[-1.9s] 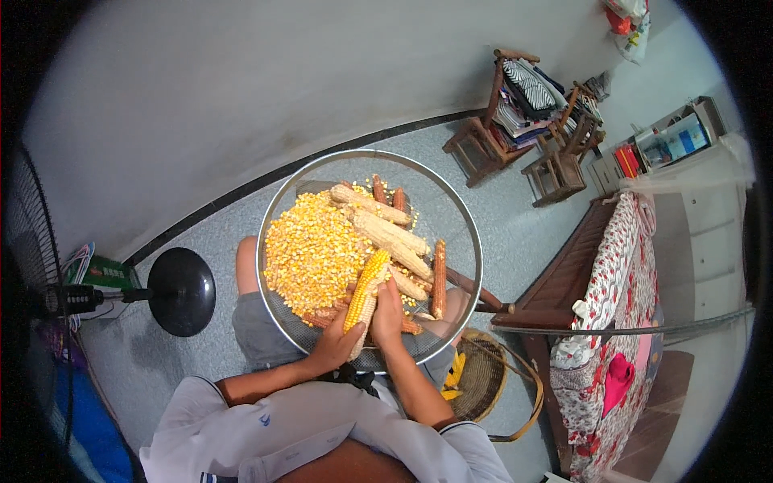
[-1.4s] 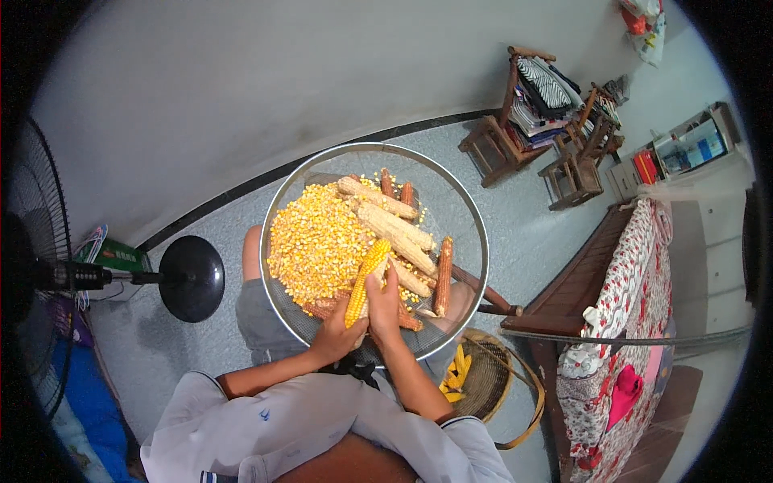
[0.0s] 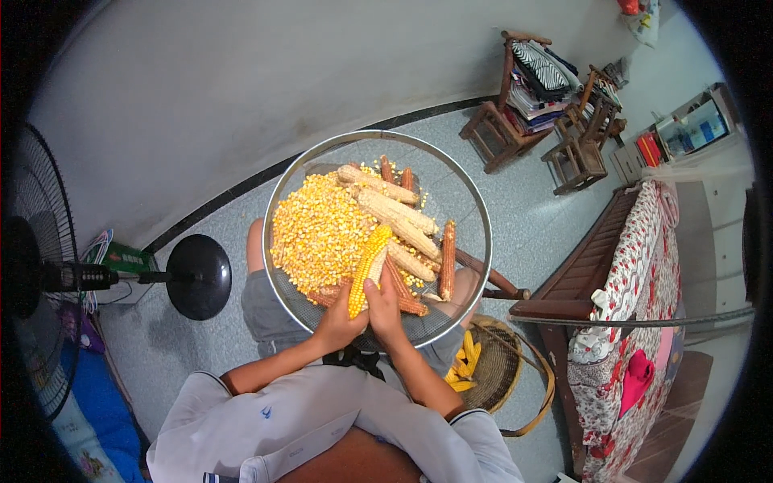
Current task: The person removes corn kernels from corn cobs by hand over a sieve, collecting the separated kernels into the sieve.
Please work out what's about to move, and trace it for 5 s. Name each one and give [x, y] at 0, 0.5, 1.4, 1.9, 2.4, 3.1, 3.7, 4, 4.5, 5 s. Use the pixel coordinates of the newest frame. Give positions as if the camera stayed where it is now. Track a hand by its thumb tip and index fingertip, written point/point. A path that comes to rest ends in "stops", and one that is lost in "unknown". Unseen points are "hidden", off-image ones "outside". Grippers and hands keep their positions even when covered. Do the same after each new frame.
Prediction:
left hand: [369, 310]/[357, 280] [370, 308]/[352, 276] [371, 309]/[354, 272] [371, 309]/[352, 271] stops
right hand: [368, 281]/[377, 259] [369, 283]/[366, 267] [371, 291]/[364, 274] [370, 292]/[366, 276] [364, 299]/[365, 279] [363, 309]/[362, 284] [358, 313]/[369, 277] [368, 314]/[370, 280] [364, 308]/[364, 287] [375, 294]/[366, 288]

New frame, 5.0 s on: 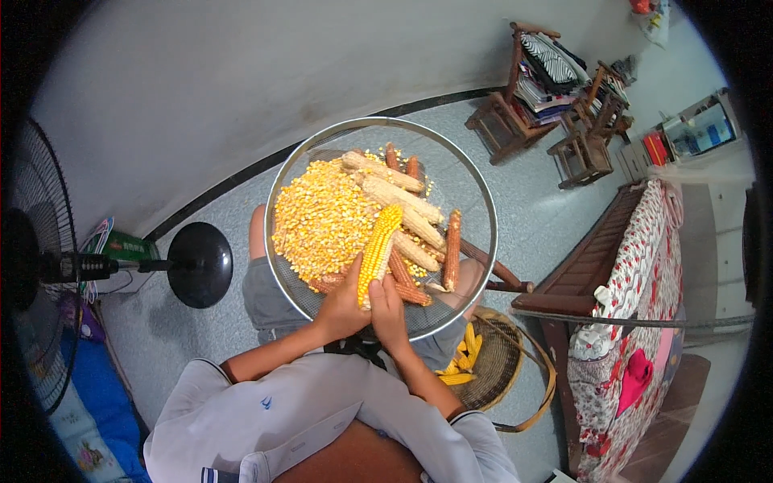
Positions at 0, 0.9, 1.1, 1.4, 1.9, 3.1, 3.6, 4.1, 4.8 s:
left hand: [380, 301]/[357, 253] [377, 307]/[358, 258] [381, 306]/[360, 259] [378, 307]/[358, 259] [376, 307]/[358, 259] [376, 308]/[359, 258] [375, 308]/[359, 261] [385, 309]/[363, 258] [386, 316]/[365, 268]
right hand: [378, 283]/[369, 276] [386, 288]/[374, 279] [381, 277]/[376, 267] [382, 277]/[375, 272] [388, 263]/[379, 261] [398, 245]/[399, 241] [394, 245]/[391, 251] [403, 243]/[398, 248] [401, 231]/[397, 229]

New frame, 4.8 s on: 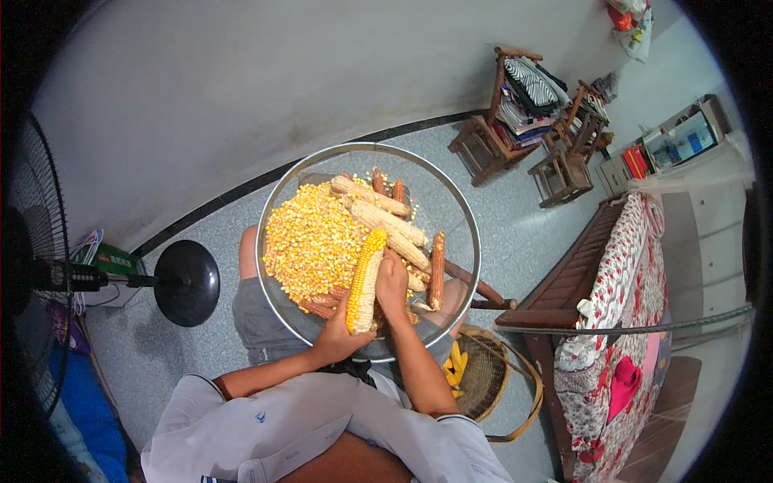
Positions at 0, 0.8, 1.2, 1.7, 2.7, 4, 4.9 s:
left hand: [374, 335]/[352, 290] [369, 337]/[350, 291] [368, 325]/[347, 281] [366, 323]/[348, 278] [366, 309]/[351, 270] [374, 318]/[352, 272] [374, 312]/[352, 271]
right hand: [386, 253]/[382, 251] [388, 239]/[374, 245] [380, 254]/[373, 244] [366, 301]/[379, 270] [361, 304]/[382, 273] [382, 291]/[368, 286] [384, 298]/[381, 279]

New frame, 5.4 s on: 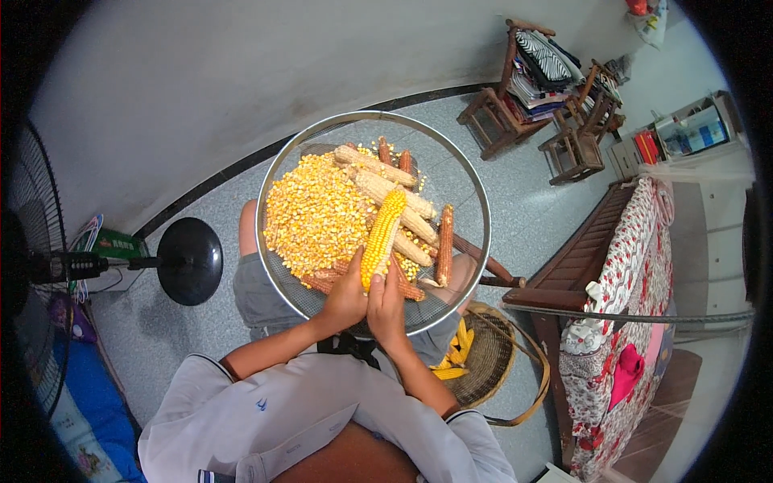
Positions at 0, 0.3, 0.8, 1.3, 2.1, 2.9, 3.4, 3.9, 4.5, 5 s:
left hand: [379, 284]/[359, 246] [382, 284]/[362, 243] [376, 286]/[361, 248] [379, 294]/[357, 249] [388, 301]/[374, 253] [370, 267]/[379, 270] [368, 265]/[377, 272] [359, 259]/[375, 276] [362, 265]/[373, 272] [365, 266]/[373, 272]
right hand: [380, 276]/[384, 258] [381, 278]/[394, 255] [370, 286]/[387, 259] [382, 247]/[380, 240] [394, 250]/[389, 247] [382, 251]/[382, 259] [378, 253]/[373, 254] [386, 262]/[374, 252] [384, 252]/[382, 258] [387, 237]/[385, 245]

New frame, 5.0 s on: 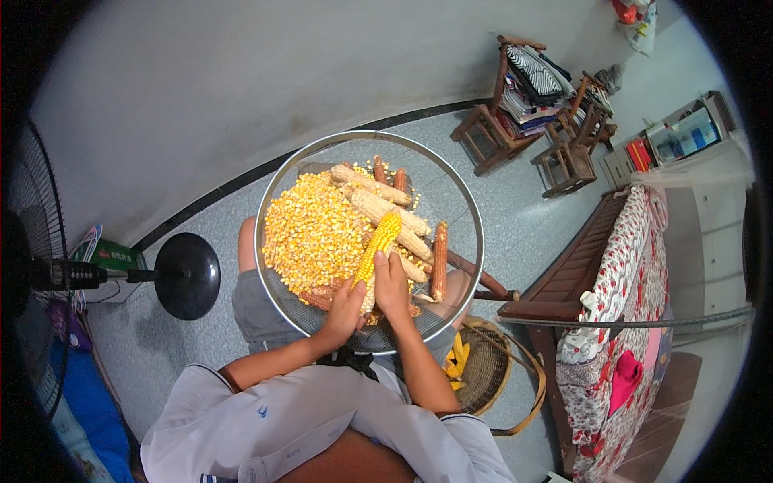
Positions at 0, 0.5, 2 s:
right hand: [383, 254]/[380, 263] [397, 249]/[388, 257] [399, 230]/[384, 240]

